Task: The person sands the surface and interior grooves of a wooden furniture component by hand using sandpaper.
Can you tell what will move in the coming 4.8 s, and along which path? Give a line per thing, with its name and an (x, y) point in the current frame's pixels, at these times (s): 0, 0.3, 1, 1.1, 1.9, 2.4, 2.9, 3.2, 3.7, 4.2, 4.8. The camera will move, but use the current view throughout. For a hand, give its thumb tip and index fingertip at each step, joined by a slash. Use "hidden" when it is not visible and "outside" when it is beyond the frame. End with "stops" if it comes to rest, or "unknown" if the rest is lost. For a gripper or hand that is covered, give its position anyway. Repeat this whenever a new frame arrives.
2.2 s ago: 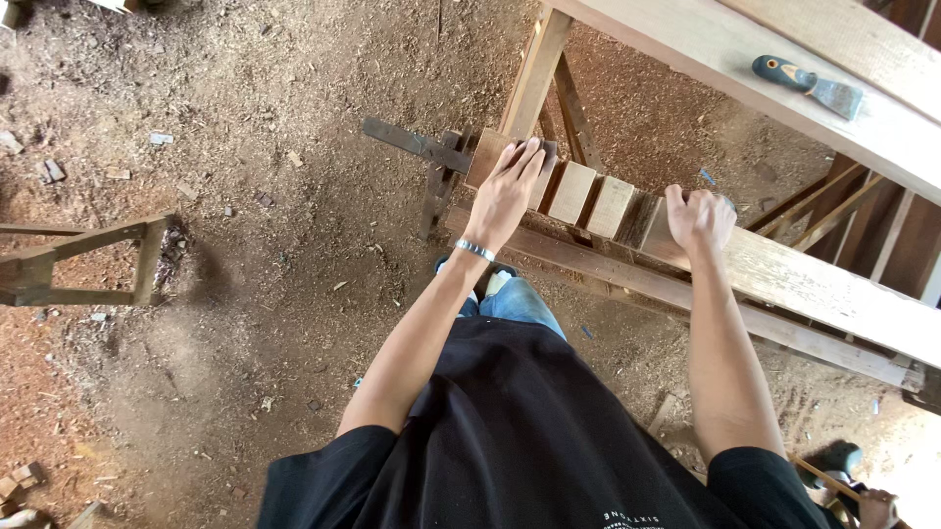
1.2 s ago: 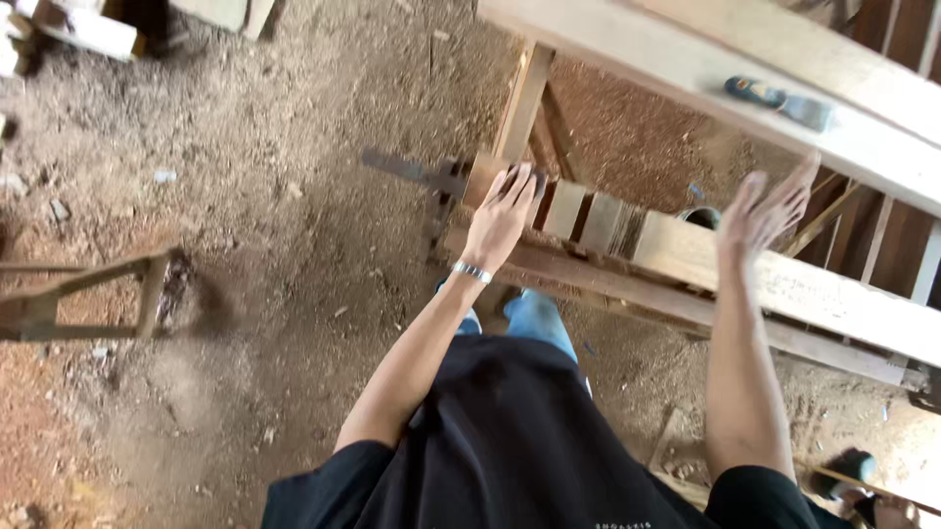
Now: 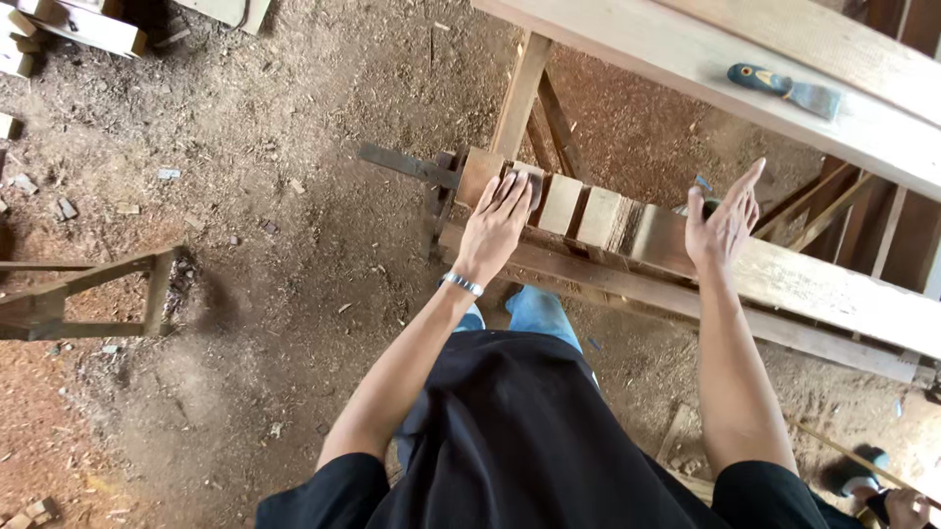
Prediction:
dark brown sandpaper piece: (528, 190) (531, 196) (555, 175) (552, 203) (555, 185) (550, 195) (549, 195) (549, 201) (541, 205) (544, 204) (532, 215)
left hand: (523, 211)/(528, 184) (529, 214)/(532, 188) (552, 195)/(558, 170) (547, 222)/(553, 197) (553, 204)/(558, 179) (547, 214)/(552, 188) (543, 216)/(549, 190) (545, 222)/(550, 196) (537, 225)/(540, 198) (539, 229)/(542, 198) (526, 232)/(533, 205)
right hand: (689, 188)/(766, 164) (698, 190)/(761, 164) (703, 191)/(718, 212) (701, 192)/(715, 229) (696, 195)/(708, 228) stops

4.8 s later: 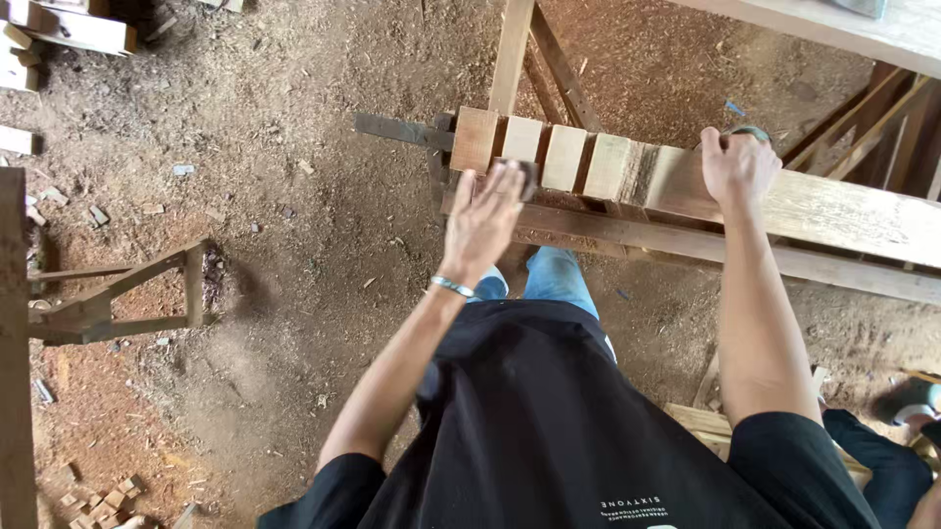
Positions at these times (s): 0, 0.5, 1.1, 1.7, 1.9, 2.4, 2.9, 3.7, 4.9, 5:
dark brown sandpaper piece: (522, 179) (522, 177) (513, 160) (522, 124) (538, 158) (532, 157) (534, 170) (482, 189) (400, 258) (408, 258)
left hand: (518, 199)/(522, 168) (520, 200)/(521, 170) (512, 180)/(512, 150) (525, 148)/(520, 117) (535, 185)/(537, 152) (528, 183)/(532, 149) (529, 195)/(532, 164) (472, 208)/(475, 189) (380, 214)/(381, 209) (383, 216)/(394, 216)

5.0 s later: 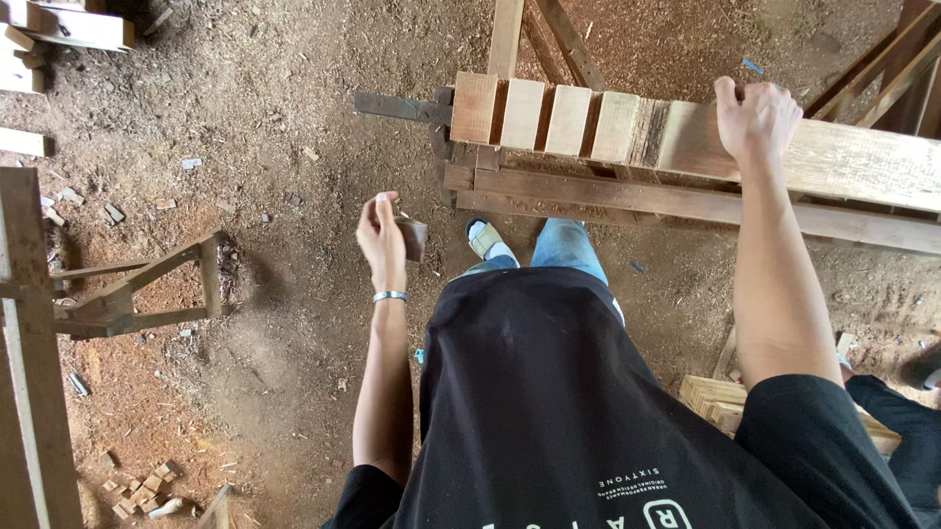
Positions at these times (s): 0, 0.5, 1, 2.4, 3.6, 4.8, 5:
dark brown sandpaper piece: (412, 240) (481, 212) (513, 198) (516, 72) hidden hidden hidden
left hand: (383, 199)/(395, 198) (452, 187)/(457, 165) (498, 199)/(500, 193) (524, 113)/(458, 34) (516, 123)/(444, 33) (516, 119)/(447, 32) (515, 126)/(452, 37)
right hand: (728, 81)/(743, 112) (555, 180)/(540, 176) (523, 198)/(517, 189) (508, 86)/(519, 69) (503, 81)/(516, 65) (499, 93)/(509, 60) (496, 85)/(503, 78)

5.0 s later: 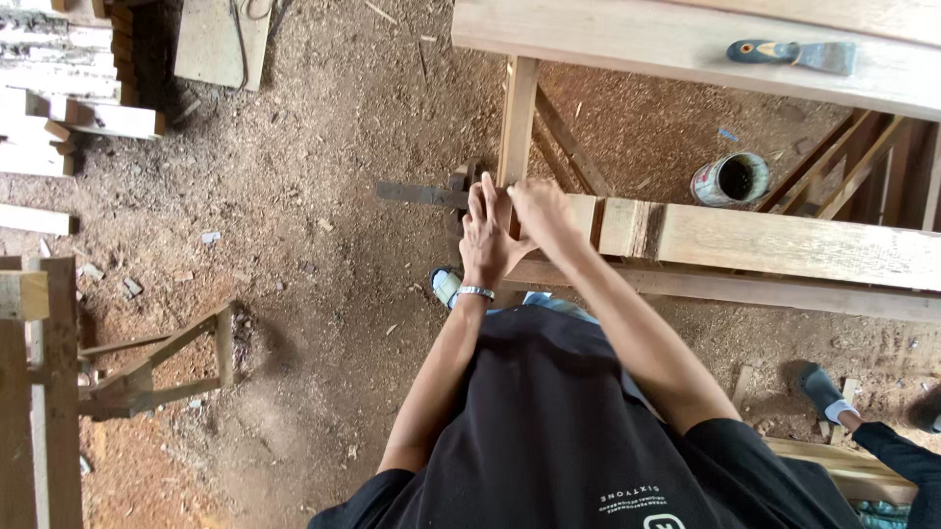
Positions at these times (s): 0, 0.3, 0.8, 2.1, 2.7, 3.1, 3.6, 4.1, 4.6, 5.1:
dark brown sandpaper piece: hidden hidden hidden hidden hidden (519, 193) (516, 196) (549, 193) (589, 190) (605, 218)
left hand: (538, 242)/(483, 175) (541, 242)/(478, 178) (540, 243)/(476, 175) (543, 245)/(475, 175) (535, 243)/(473, 175) (534, 244)/(472, 178) (535, 247)/(471, 180) (540, 253)/(468, 185) (544, 251)/(491, 184) (542, 245)/(543, 205)
right hand: (516, 200)/(522, 192) (516, 210)/(525, 188) (523, 198)/(531, 194) (543, 216)/(543, 183) (527, 204)/(533, 188) (526, 211)/(531, 191) (516, 211)/(525, 191) (537, 218)/(538, 200) (620, 167)/(586, 168) (606, 220)/(610, 196)

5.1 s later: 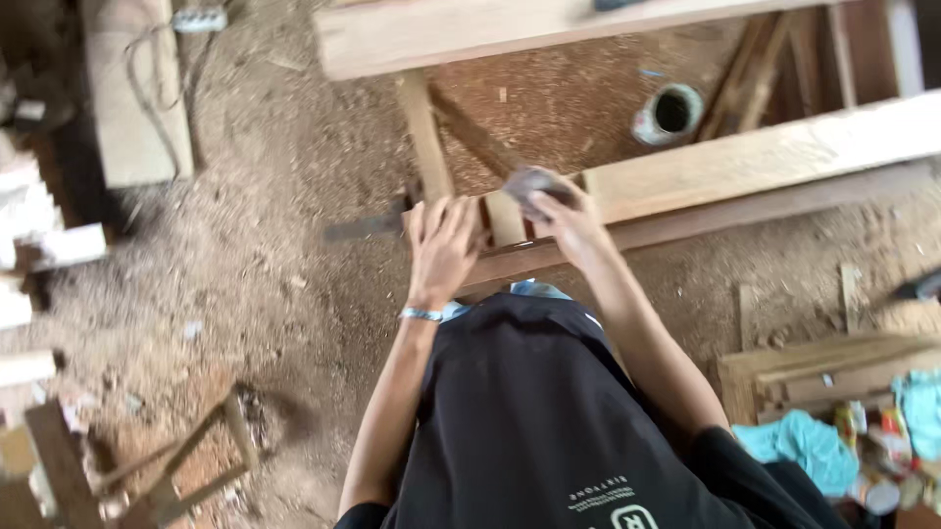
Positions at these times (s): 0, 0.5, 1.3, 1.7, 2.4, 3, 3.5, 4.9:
dark brown sandpaper piece: (534, 190) hidden hidden hidden hidden hidden hidden (455, 202)
left hand: (483, 235)/(470, 196) (483, 258)/(422, 200) (483, 261)/(426, 204) (483, 255)/(427, 202) (479, 262)/(429, 196) (478, 259)/(428, 194) (475, 257)/(429, 190) (470, 243)/(414, 179)
right hand: (534, 191)/(532, 167) (463, 224)/(460, 197) (463, 224)/(459, 197) (463, 221)/(458, 191) (464, 211)/(462, 189) (473, 219)/(461, 187) (469, 232)/(457, 191) (474, 218)/(455, 187)

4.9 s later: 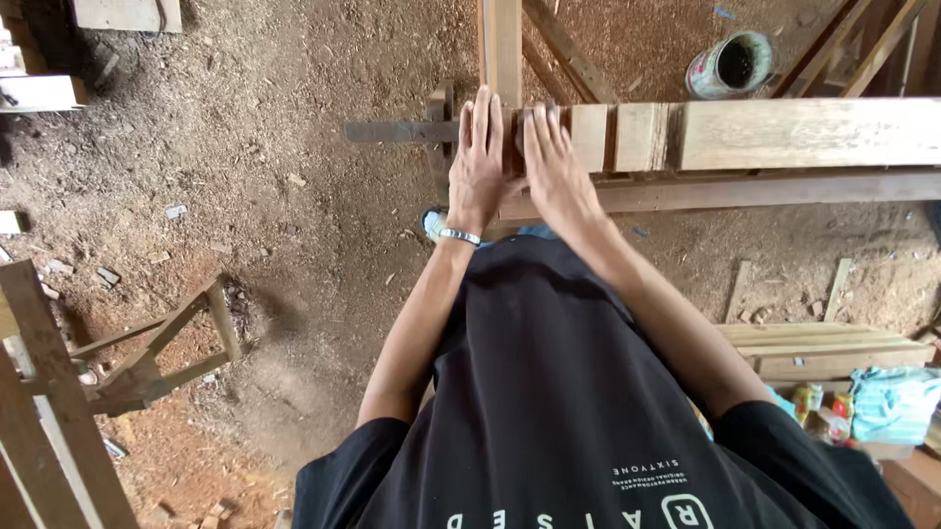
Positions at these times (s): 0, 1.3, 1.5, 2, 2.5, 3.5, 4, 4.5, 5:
left hand: (534, 180)/(489, 93) (512, 180)/(488, 98) (513, 185)/(487, 100) (512, 175)/(488, 94) (483, 167)/(494, 100) (512, 156)/(523, 93) stops
right hand: (544, 151)/(531, 112) (527, 153)/(538, 117) (519, 124)/(534, 89) (519, 155)/(535, 113) (499, 174)/(536, 123) (522, 191)/(553, 130) (540, 189)/(567, 127) (539, 187)/(580, 123) (528, 190)/(562, 126)

